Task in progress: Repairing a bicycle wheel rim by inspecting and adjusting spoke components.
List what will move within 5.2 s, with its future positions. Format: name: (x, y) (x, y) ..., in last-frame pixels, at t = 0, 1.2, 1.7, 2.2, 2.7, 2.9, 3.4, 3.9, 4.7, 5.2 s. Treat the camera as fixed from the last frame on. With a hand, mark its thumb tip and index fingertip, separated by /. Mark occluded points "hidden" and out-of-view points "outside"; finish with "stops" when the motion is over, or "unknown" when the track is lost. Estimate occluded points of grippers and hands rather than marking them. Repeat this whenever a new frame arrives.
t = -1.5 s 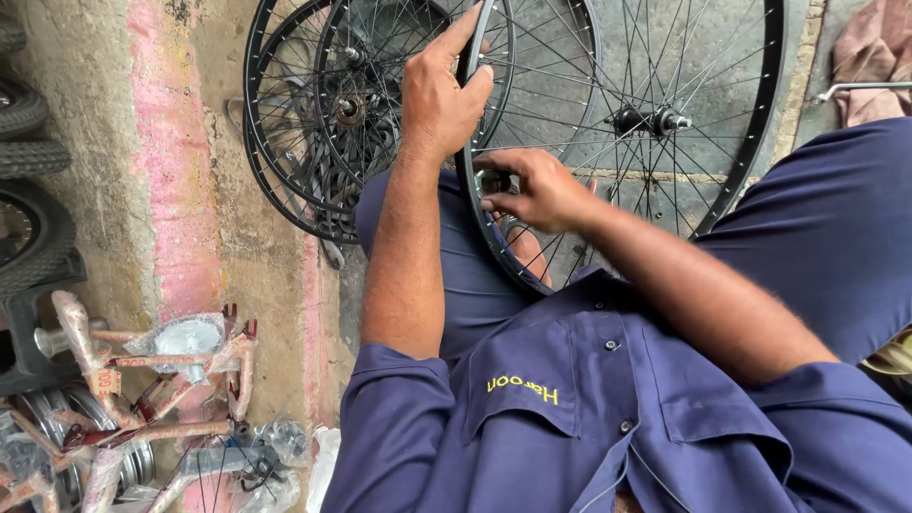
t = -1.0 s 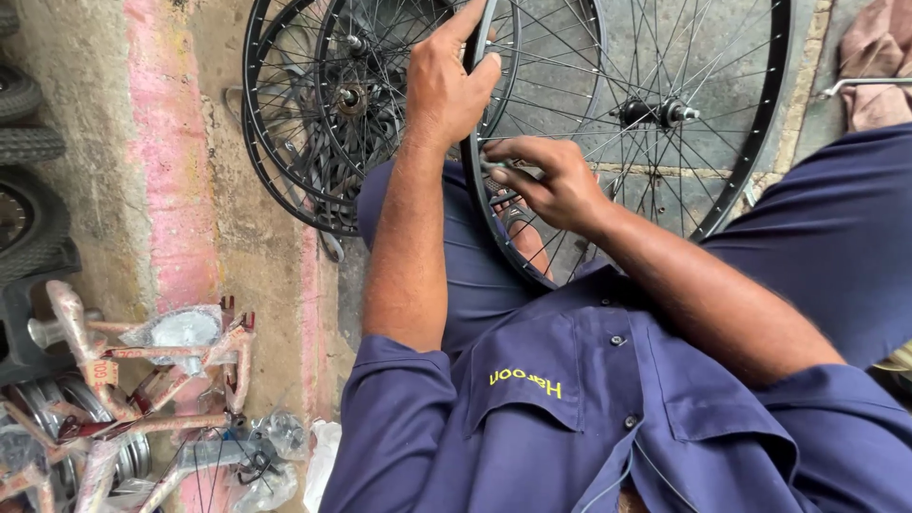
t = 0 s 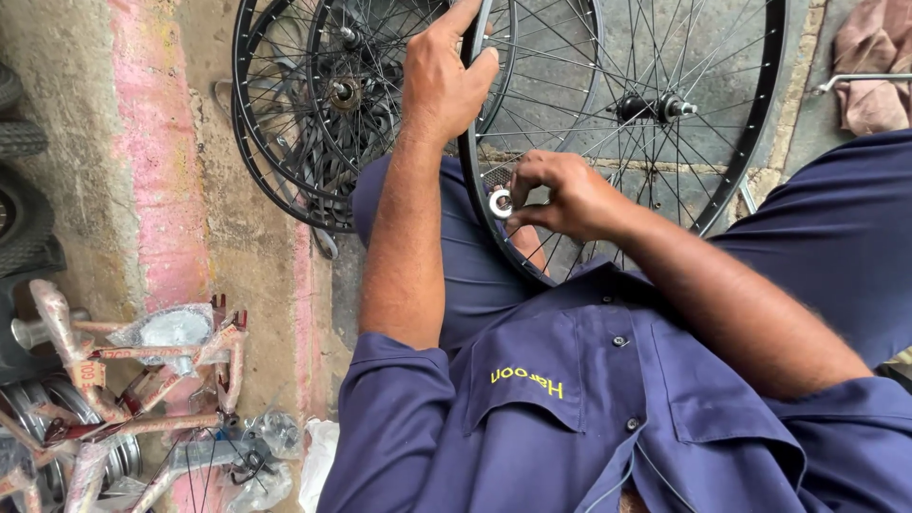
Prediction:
black spoked bicycle wheel: (647, 107) (648, 103) (645, 104) (650, 98) (635, 100) (698, 91) (706, 109) (702, 110) (680, 105) (663, 103)
small round silver spoke wrench: (502, 202) (495, 199) (497, 197) (497, 195) (554, 200) (586, 203) (708, 214) hidden hidden hidden
left hand: (485, 53)/outside (490, 36)/(474, 31) (490, 32)/(474, 32) (492, 30)/(482, 12) unknown
right hand: (512, 226)/(519, 199) (502, 218)/(485, 184) (501, 216)/(507, 188) (501, 217)/(490, 181) (559, 175)/(580, 147) (634, 184)/(662, 159) (651, 188)/(679, 159) (668, 151)/(684, 151) (610, 212)/(640, 139) (650, 171)/(685, 112)

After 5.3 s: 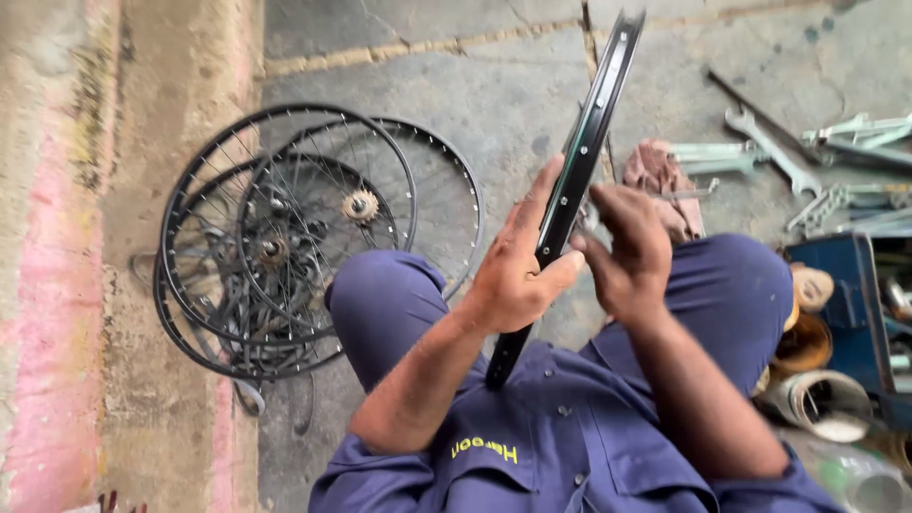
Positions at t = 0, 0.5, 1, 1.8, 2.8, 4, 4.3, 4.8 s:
black spoked bicycle wheel: (567, 202) (566, 206) (577, 209) (582, 210) (576, 202) (540, 191) (564, 206) (576, 203)
small round silver spoke wrench: hidden hidden (612, 230) (618, 234) hidden hidden hidden (482, 225)
left hand: (573, 258)/(551, 156) (544, 229)/(543, 175) (552, 218)/(579, 212) (557, 213)/(588, 206) (559, 205)/(586, 193) (539, 274)/(502, 174) (531, 280)/(486, 183) (510, 281)/(458, 199)
right hand: (574, 240)/(594, 196) (561, 232)/(569, 185) (571, 219)/(591, 212) (573, 225)/(587, 210) (571, 231)/(576, 186) (516, 220)/(512, 196) (509, 221)/(533, 213) (483, 236)/(469, 218)

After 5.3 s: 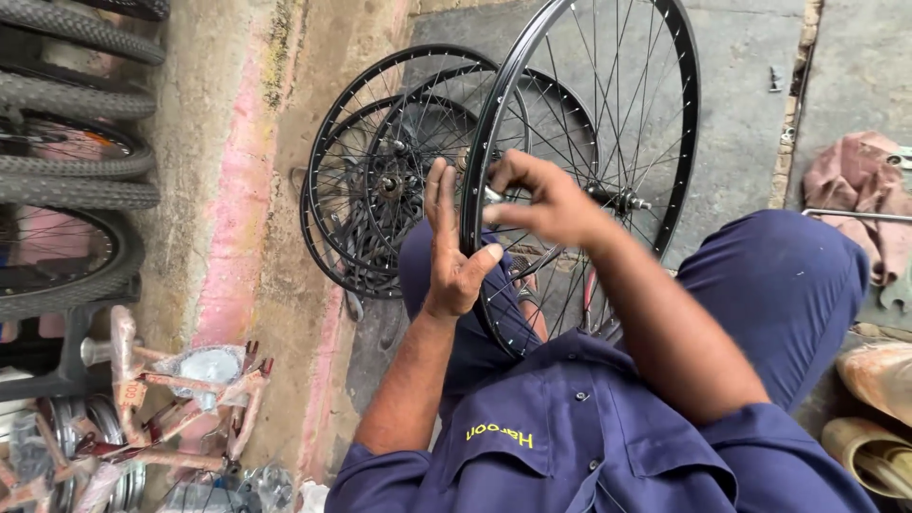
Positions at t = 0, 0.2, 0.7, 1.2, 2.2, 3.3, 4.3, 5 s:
black spoked bicycle wheel: (598, 191) (590, 190) (585, 194) (592, 177) (588, 181) (585, 182) (592, 185) (577, 184)
small round silver spoke wrench: (494, 192) (487, 186) (485, 184) (498, 172) (472, 214) (468, 213) (478, 219) (486, 204)
left hand: (494, 249)/(447, 166) (455, 236)/(434, 168) (437, 226)/(441, 167) (449, 150)/(469, 124) (446, 153)/(465, 126) (444, 156)/(463, 127) (454, 160)/(471, 134) (477, 167)/(472, 115)
right hand: (491, 210)/(502, 192) (483, 205)/(500, 188) (476, 206)/(472, 175) (498, 189)/(501, 170) (482, 226)/(475, 210) (474, 228)/(484, 215) (476, 242)/(493, 224) (489, 225)/(488, 203)

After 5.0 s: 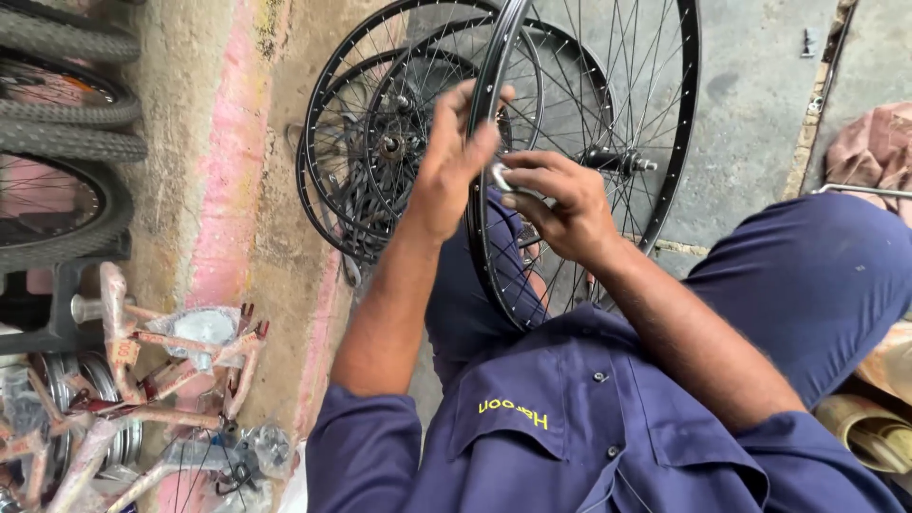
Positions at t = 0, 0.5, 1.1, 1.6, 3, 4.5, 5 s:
black spoked bicycle wheel: (606, 158) (607, 151) (611, 155) (600, 155) (610, 134) (584, 140) (593, 143)
left hand: (498, 135)/(494, 75) (531, 56)/(522, 22) (531, 67)/(515, 3) (535, 64)/(522, 2) (601, 156)/(638, 151) (546, 232)/(534, 126) (553, 237)/(528, 133)
right hand: (505, 199)/(505, 175) (493, 186)/(501, 161) (503, 198)/(503, 182) (499, 210)/(509, 182) (559, 192)/(574, 131) (608, 158)/(601, 151) (587, 182)/(576, 151)

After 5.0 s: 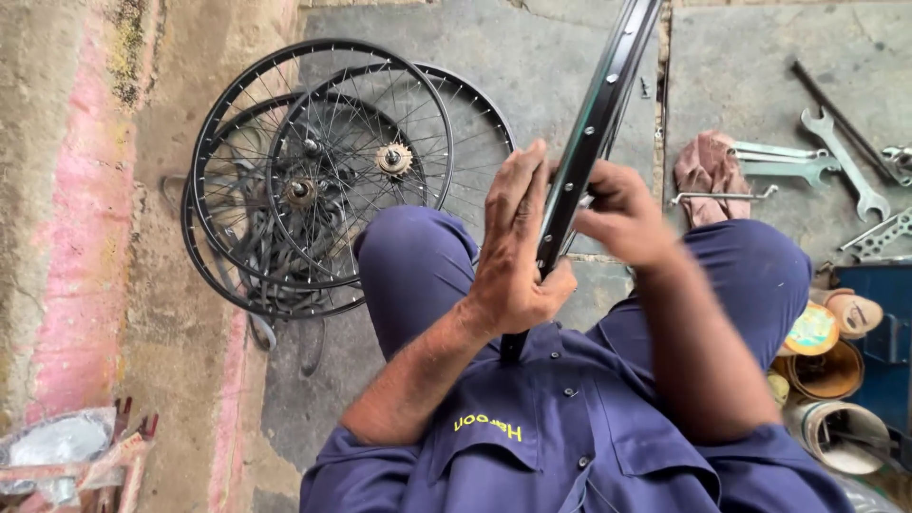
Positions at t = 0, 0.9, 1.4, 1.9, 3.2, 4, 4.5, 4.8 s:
black spoked bicycle wheel: (581, 164) (589, 166) (597, 172) (581, 170) (584, 171) (597, 173) (608, 190) (611, 190)
left hand: (557, 258)/(538, 157) (565, 265)/(546, 164) (571, 292)/(549, 190) (564, 256)/(549, 148) (580, 265)/(515, 153) (588, 267)/(540, 151) (583, 194)/(619, 202) (573, 221)/(600, 206)
right hand: (567, 201)/(554, 173) (589, 211)/(578, 181) (600, 189)/(610, 172) (596, 187)/(584, 171) (558, 222)/(553, 179) (579, 216)/(571, 178) (585, 234)/(601, 193) (579, 235)/(596, 188)

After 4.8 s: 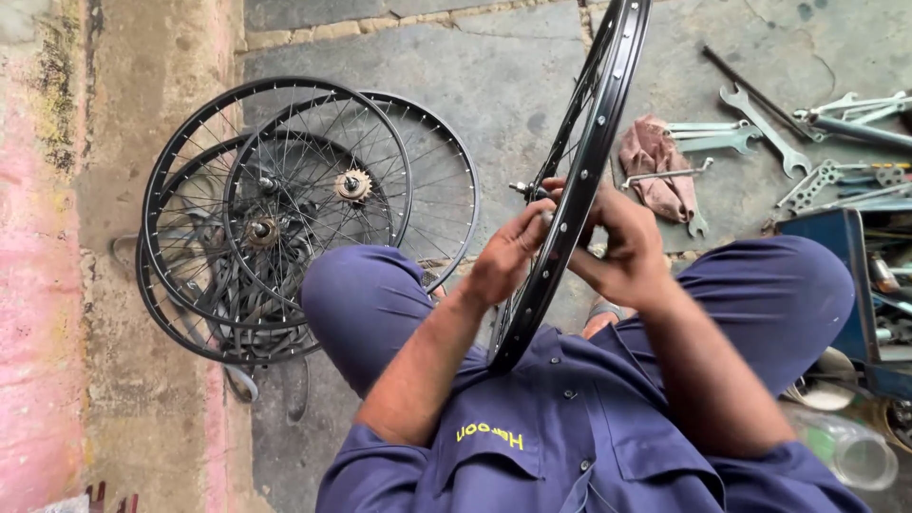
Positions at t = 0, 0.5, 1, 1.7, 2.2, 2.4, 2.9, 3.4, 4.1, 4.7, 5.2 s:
black spoked bicycle wheel: (570, 191) (565, 193) (569, 189) (560, 189) (564, 186) (558, 181) (552, 181) (557, 182) (580, 173) (568, 182) (572, 177)
small round silver spoke wrench: (596, 242) (590, 250) (593, 243) (582, 241) hidden hidden hidden hidden (637, 138) hidden hidden
left hand: (540, 226)/(563, 207) (534, 215)/(564, 211) (538, 220)/(566, 214) (538, 213)/(568, 206) (514, 198)/(555, 184) (584, 240)/(551, 134) (547, 286)/(532, 193) (552, 292)/(532, 196) (551, 304)/(543, 225) (548, 293)/(521, 201) (552, 297)/(533, 204)
right hand: (549, 239)/(556, 192) (549, 255)/(552, 204) (555, 255)/(553, 201) (545, 255)/(544, 199) (529, 239)/(562, 204) (558, 223)/(571, 197) (567, 229)/(559, 207) (581, 226)/(570, 215) (633, 161)/(641, 141) (583, 200)/(560, 196) (554, 236)/(556, 206)

